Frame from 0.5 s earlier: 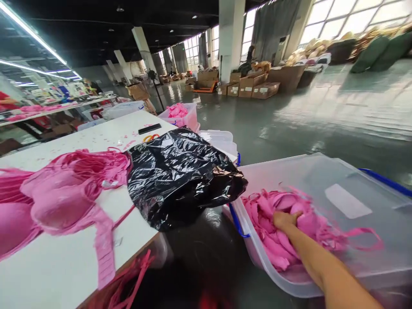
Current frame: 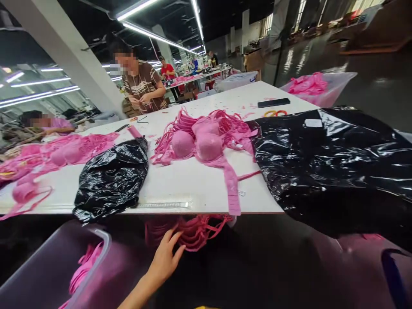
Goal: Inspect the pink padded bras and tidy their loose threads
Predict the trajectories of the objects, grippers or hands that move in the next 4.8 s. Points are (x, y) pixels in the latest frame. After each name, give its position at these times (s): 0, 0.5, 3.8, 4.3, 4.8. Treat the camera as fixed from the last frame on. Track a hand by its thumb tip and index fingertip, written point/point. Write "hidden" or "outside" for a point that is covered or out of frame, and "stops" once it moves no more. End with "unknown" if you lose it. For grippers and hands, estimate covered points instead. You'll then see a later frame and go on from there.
stack of pink padded bras: (188, 232) (191, 232) (202, 235) (194, 230) (194, 230)
pink oval foam pad: hidden hidden hidden (354, 227) (207, 260)
left hand: (183, 243)/(185, 231) (169, 243)/(172, 223) (180, 246)/(183, 236) unknown

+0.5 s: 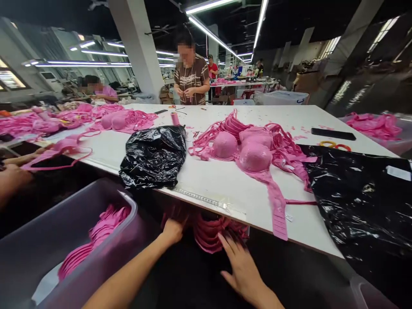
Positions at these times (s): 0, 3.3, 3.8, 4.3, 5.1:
stack of pink padded bras: (207, 230) (218, 237) (211, 229) stops
pink oval foam pad: hidden hidden outside (243, 267) (198, 246)
left hand: (183, 232)/(190, 214) (197, 239)/(200, 231) unknown

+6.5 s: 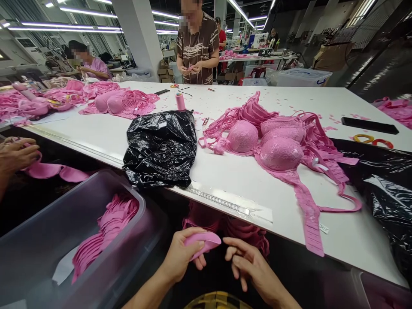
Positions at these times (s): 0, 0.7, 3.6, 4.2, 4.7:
pink oval foam pad: (203, 242) (213, 270) (195, 232) (197, 231) hidden
left hand: (209, 244)/(209, 236) (221, 274)/(228, 259) (191, 223)/(193, 222) (190, 228)/(196, 223) (191, 219)/(200, 218)
right hand: (230, 254)/(223, 244) (223, 252)/(220, 253) (194, 221)/(192, 222) (195, 219)/(196, 222) (198, 219)/(195, 218)

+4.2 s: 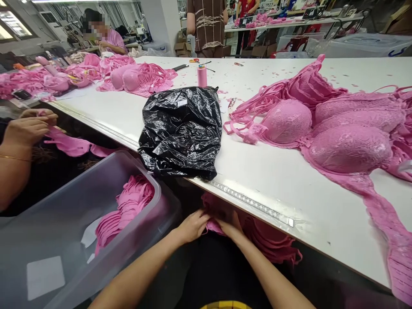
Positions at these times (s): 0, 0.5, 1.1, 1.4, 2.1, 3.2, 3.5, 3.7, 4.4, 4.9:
pink padded bra: (218, 213) (214, 216) (215, 215) (216, 217) (218, 220) (223, 224) (226, 225) (226, 225) (219, 224) (218, 219)
left hand: (205, 222)/(213, 217) (206, 212)/(216, 212) (206, 214)/(216, 214) (207, 214)/(217, 212) (211, 216)/(216, 218) (216, 222)/(219, 220) (217, 220)/(217, 219) (220, 219)/(217, 212) (220, 217)/(218, 212) (220, 214)/(217, 206)
right hand: (212, 213)/(213, 216) (215, 214)/(212, 211) (216, 211)/(213, 211) (217, 211)/(217, 215) (219, 216)/(217, 216) (217, 207)/(218, 209) unknown

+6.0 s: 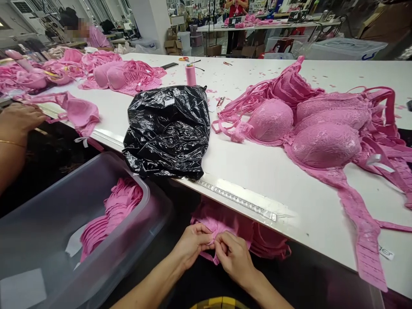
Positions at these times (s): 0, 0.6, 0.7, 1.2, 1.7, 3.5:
pink padded bra: (220, 227) (218, 225) (218, 225) (219, 226) (229, 236) (228, 247)
left hand: (218, 237)/(211, 234) (224, 238)/(218, 236) (223, 242)/(217, 237) (228, 235)/(222, 232) (231, 245)/(223, 241) (221, 262)/(223, 242)
right hand: (219, 241)/(220, 252) (224, 242)/(224, 253) (223, 243)/(223, 254) (225, 241)/(226, 252) (223, 253)/(222, 265) (215, 283)/(216, 295)

